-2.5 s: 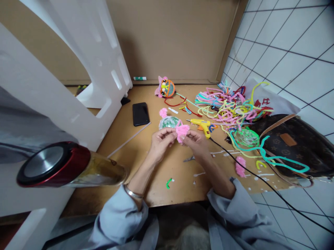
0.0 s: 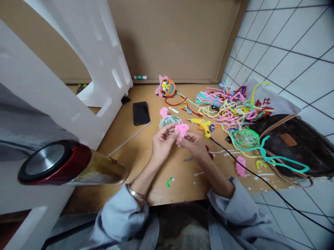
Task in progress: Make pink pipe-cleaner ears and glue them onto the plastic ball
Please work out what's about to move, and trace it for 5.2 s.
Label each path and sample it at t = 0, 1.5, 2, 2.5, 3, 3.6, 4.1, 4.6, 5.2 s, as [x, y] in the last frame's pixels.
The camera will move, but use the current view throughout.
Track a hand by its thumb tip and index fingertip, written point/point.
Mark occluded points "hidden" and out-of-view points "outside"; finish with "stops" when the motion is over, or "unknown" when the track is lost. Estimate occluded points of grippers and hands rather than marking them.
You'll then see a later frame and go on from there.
left hand: [182, 131]/[178, 125] [176, 128]/[175, 128] [180, 129]/[177, 131] [179, 129]/[175, 134] [179, 132]/[179, 134] [176, 130]/[176, 132] [177, 127]/[173, 132] [176, 126]/[172, 131] [180, 129]/[176, 134]
right hand: [175, 140]/[179, 142] [183, 134]/[180, 136] [185, 134]/[181, 135] [184, 135]/[180, 137] [182, 133]/[178, 136] [182, 137]/[180, 136] [185, 135]/[183, 135] [186, 131]/[183, 136] [181, 132]/[183, 134]

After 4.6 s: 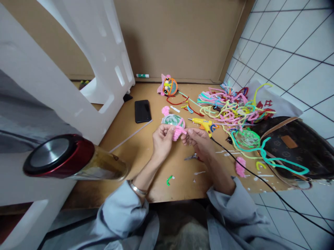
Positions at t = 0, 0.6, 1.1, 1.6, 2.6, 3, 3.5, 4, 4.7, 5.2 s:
pink pipe-cleaner ear: [178, 133] [180, 135] [182, 135] [180, 135] [182, 134] [181, 131] [181, 131] [184, 135] [186, 137] [179, 131]
left hand: [178, 125]/[174, 130] [182, 128]/[178, 133] [184, 128]/[180, 135] [183, 128]/[179, 133] [183, 129]/[180, 128] [181, 128]/[180, 127] [183, 130]/[182, 130] [187, 134]/[185, 137] [189, 136]/[188, 139] [181, 129]/[179, 131]
right hand: [187, 130]/[184, 135] [183, 130]/[184, 133] [183, 131]/[186, 135] [182, 132]/[183, 133] [184, 131]/[186, 134] [184, 130]/[184, 132] [183, 134]/[184, 135] [191, 130]/[189, 130] [190, 131]/[189, 135] [183, 135]/[182, 138]

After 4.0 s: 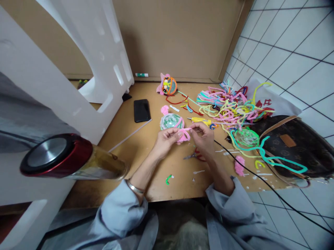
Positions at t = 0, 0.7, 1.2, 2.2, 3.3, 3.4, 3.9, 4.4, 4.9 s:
pink pipe-cleaner ear: [184, 135] [185, 136] [179, 130] [178, 131] [176, 129] [177, 129] [177, 130] [180, 132] [180, 133]
left hand: [186, 133]/[184, 136] [188, 135]/[187, 138] [180, 129]/[179, 131] [179, 127]/[179, 129] [179, 126]/[178, 129] [178, 126]/[177, 129] [182, 128]/[180, 132] [184, 130]/[184, 135] [185, 132]/[183, 136]
right hand: [190, 129]/[188, 129] [189, 131]/[188, 134] [182, 135]/[181, 138] [183, 134]/[181, 136] [187, 128]/[185, 134] [183, 132]/[182, 131] [182, 133]/[184, 134] [182, 133]/[185, 135] [179, 135]/[185, 137]

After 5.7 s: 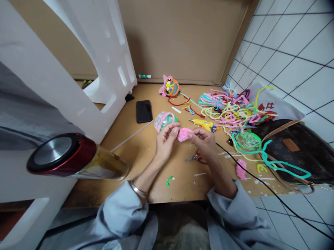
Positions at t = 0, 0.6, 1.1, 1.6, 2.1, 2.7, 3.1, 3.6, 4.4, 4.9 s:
left hand: [179, 129]/[180, 126] [184, 133]/[185, 132] [186, 134]/[187, 134] [186, 132]/[186, 133] [186, 132]/[183, 139] [186, 132]/[185, 136] [187, 134]/[186, 136] [188, 134]/[190, 134] [186, 131]/[185, 131] [187, 132]/[185, 135]

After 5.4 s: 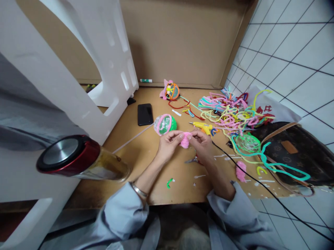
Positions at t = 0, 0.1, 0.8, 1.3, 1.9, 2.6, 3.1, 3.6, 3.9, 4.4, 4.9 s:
pink pipe-cleaner ear: [186, 140] [186, 140] [195, 132] [193, 130] [193, 129] [187, 131] [187, 131] [187, 131] [184, 131] [184, 130] [182, 133]
clear plastic ball with green and pink pipe-cleaner trim: [165, 125] [165, 125] [165, 125] [169, 127] [180, 139] [182, 144] stops
left hand: [187, 135]/[185, 137] [187, 135]/[184, 137] [149, 119]/[150, 113] [166, 129]/[164, 119] [177, 139]/[180, 137] [182, 135]/[181, 135] [183, 135]/[183, 135] [186, 137]/[184, 136] [185, 137]/[186, 138] [185, 136]/[181, 138] [182, 135]/[182, 137]
right hand: [186, 136]/[187, 138] [185, 136]/[187, 139] [196, 129]/[195, 132] [197, 128]/[197, 130] [195, 129]/[195, 129] [187, 134]/[190, 127] [185, 136]/[190, 127] [187, 135]/[193, 132] [186, 137]/[185, 133] [190, 134]/[187, 144] [188, 135]/[186, 143]

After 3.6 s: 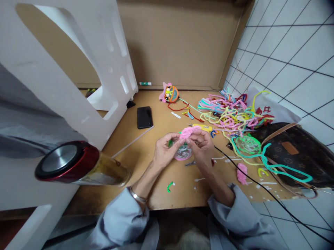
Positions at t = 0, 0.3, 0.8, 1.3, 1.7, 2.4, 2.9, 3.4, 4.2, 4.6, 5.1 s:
pink pipe-cleaner ear: [186, 133] [183, 133] [183, 132] [181, 136] [180, 136] [181, 136] [180, 134] [174, 132] [171, 129] stops
left hand: [185, 140]/[183, 139] [184, 141]/[185, 141] [184, 139]/[181, 141] [181, 138]/[182, 140] [180, 138]/[181, 138] [176, 135]/[178, 135] [181, 138]/[179, 132] [179, 134]/[176, 133] [177, 132]/[170, 133] [178, 133]/[170, 133] [178, 134]/[173, 133]
right hand: [186, 138]/[193, 135] [186, 139]/[184, 135] [189, 137]/[187, 147] [187, 138]/[185, 146] stops

